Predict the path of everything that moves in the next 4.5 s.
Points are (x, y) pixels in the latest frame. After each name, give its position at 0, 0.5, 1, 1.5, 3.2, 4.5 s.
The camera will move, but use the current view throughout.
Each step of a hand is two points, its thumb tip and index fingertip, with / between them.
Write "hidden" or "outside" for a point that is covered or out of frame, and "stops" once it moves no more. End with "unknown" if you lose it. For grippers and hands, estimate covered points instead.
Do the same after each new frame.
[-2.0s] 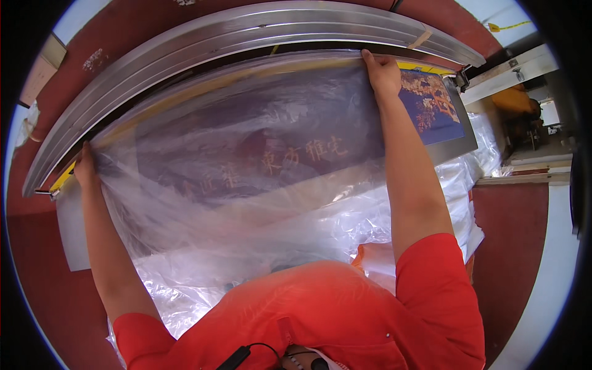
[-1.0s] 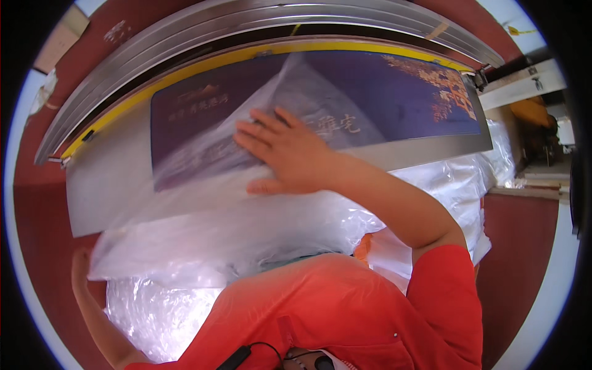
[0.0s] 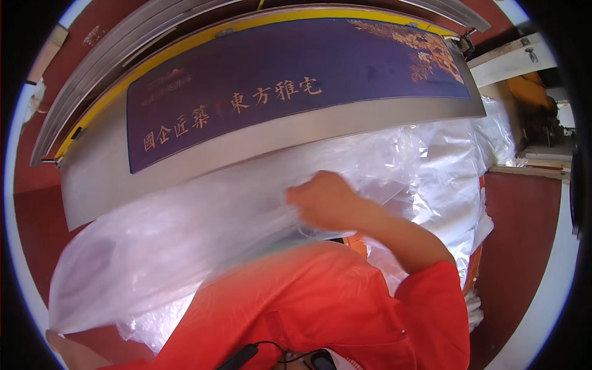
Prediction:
large translucent plastic sheet: (208, 236) (340, 111) (316, 102) (313, 155) (331, 150) (208, 162)
left hand: (50, 251)/(50, 256) (99, 116)/(96, 128) (71, 177)/(68, 182) (73, 172)/(68, 168) (173, 33)/(175, 22) (111, 152)/(93, 147)

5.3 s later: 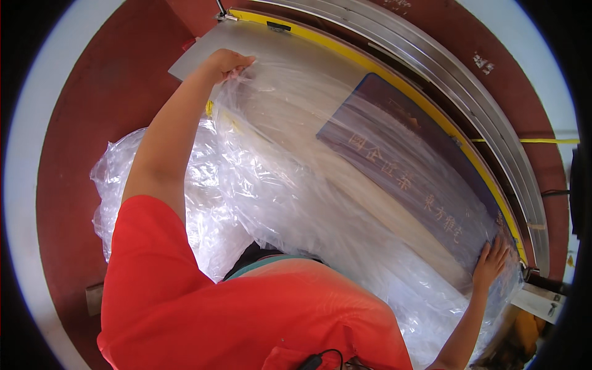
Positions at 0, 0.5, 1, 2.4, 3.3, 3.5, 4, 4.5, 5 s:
large translucent plastic sheet: (347, 180) (345, 178) (344, 180) (378, 208) (385, 184) (393, 188) (387, 190) (422, 236) (379, 221)
left hand: (254, 60)/(247, 65) (259, 66)/(250, 68) (253, 60)/(243, 64) (175, 34)/(181, 34) (257, 25)/(247, 24) (266, 17)/(270, 24) (254, 24)/(252, 22) (371, 125)/(360, 125) (254, 73)/(242, 78)
right hand: (488, 246)/(501, 238) (488, 248)/(499, 239) (488, 250)/(499, 241) (490, 221)/(488, 225) (514, 220)/(509, 219) (511, 214)/(504, 218) (477, 184)/(473, 183) (486, 226)/(498, 229) (450, 255)/(477, 251)

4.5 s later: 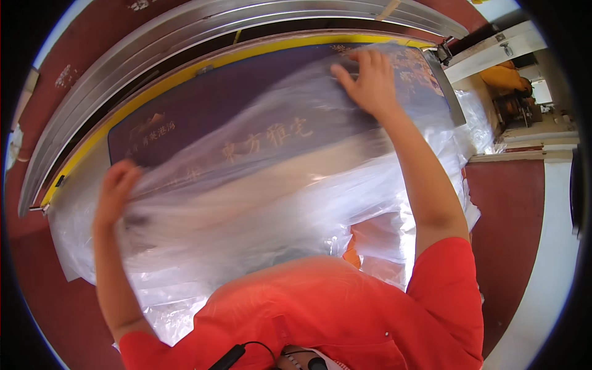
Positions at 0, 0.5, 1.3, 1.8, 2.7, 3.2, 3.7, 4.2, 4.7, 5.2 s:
large translucent plastic sheet: (268, 176) (226, 214) (205, 206) (207, 170) (172, 199) (179, 230) (231, 219) (263, 187) (254, 208) (262, 256)
left hand: (138, 174)/(133, 186) (83, 234)/(85, 243) (51, 242)/(53, 233) (66, 156)/(68, 169) (80, 240)/(84, 242) (60, 284)/(61, 274) unknown
right hand: (328, 75)/(344, 60) (324, 143)/(346, 105) (350, 63)/(354, 68) (342, 26)/(346, 39) (351, 23)/(352, 30) (291, 270)/(275, 252) (474, 86)/(485, 71) (271, 267)/(256, 240) (229, 212)/(229, 213) (256, 250)/(254, 243)

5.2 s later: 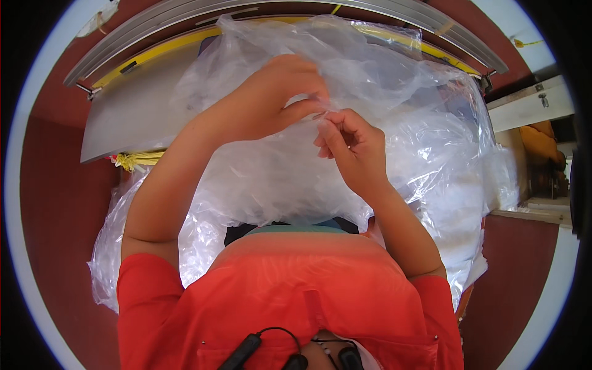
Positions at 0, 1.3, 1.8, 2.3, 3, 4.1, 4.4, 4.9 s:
large translucent plastic sheet: (328, 134) (306, 181) (345, 135) (265, 126) (230, 151) (310, 122) (316, 133) (305, 134)
left hand: (309, 107)/(320, 100) (95, 86)/(90, 86) (110, 102)/(107, 99) (98, 120)/(92, 122) (101, 111)/(100, 119) (98, 118)/(93, 119) (94, 125)/(87, 127) (95, 127)/(91, 128)
right hand: (325, 130)/(324, 125) (453, 258)/(457, 247) (470, 131)/(485, 114) (457, 88)/(458, 76) (206, 190)/(200, 171) (549, 161)/(553, 165) (446, 116)/(458, 89) (429, 88)/(442, 77)

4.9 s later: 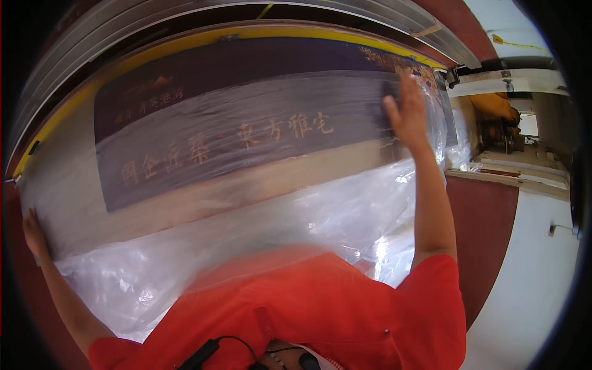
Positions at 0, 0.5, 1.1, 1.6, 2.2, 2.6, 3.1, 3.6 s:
large translucent plastic sheet: (245, 185) (242, 194) (233, 140) (215, 146) (212, 151) (257, 167) (252, 200) (266, 212)
right hand: (392, 100)/(407, 82) (392, 91)/(397, 89) (409, 47)/(409, 54) (414, 50)/(410, 55) (374, 43)/(371, 46) (340, 58)/(337, 58) (299, 146)/(311, 135) (493, 150)/(489, 145)

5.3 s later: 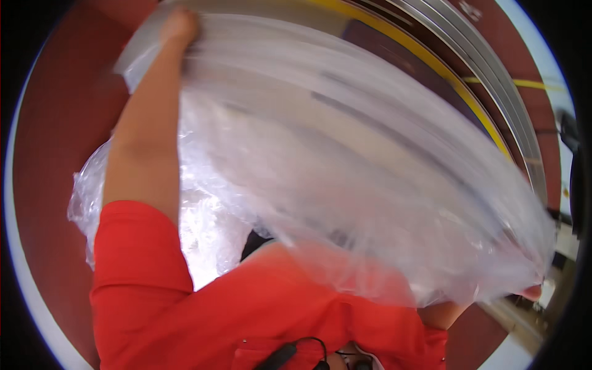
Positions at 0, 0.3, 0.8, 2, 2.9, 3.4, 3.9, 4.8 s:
large translucent plastic sheet: (338, 166) (390, 188) (429, 198) (394, 181) (382, 138) (383, 145) (409, 171) (378, 197)
left hand: (195, 13)/(187, 15) (179, 15)/(172, 17) (166, 19)/(159, 22) (113, 32)/(119, 33) outside/(166, 6) outside (388, 31)/(371, 29) (108, 52)/(104, 53)
right hand: (530, 250)/(531, 234) (503, 269)/(506, 262) (532, 281)/(533, 282) (500, 174)/(501, 177) (512, 162)/(508, 168) (508, 154)/(503, 155) (484, 145)/(481, 148) (503, 239)/(501, 235)

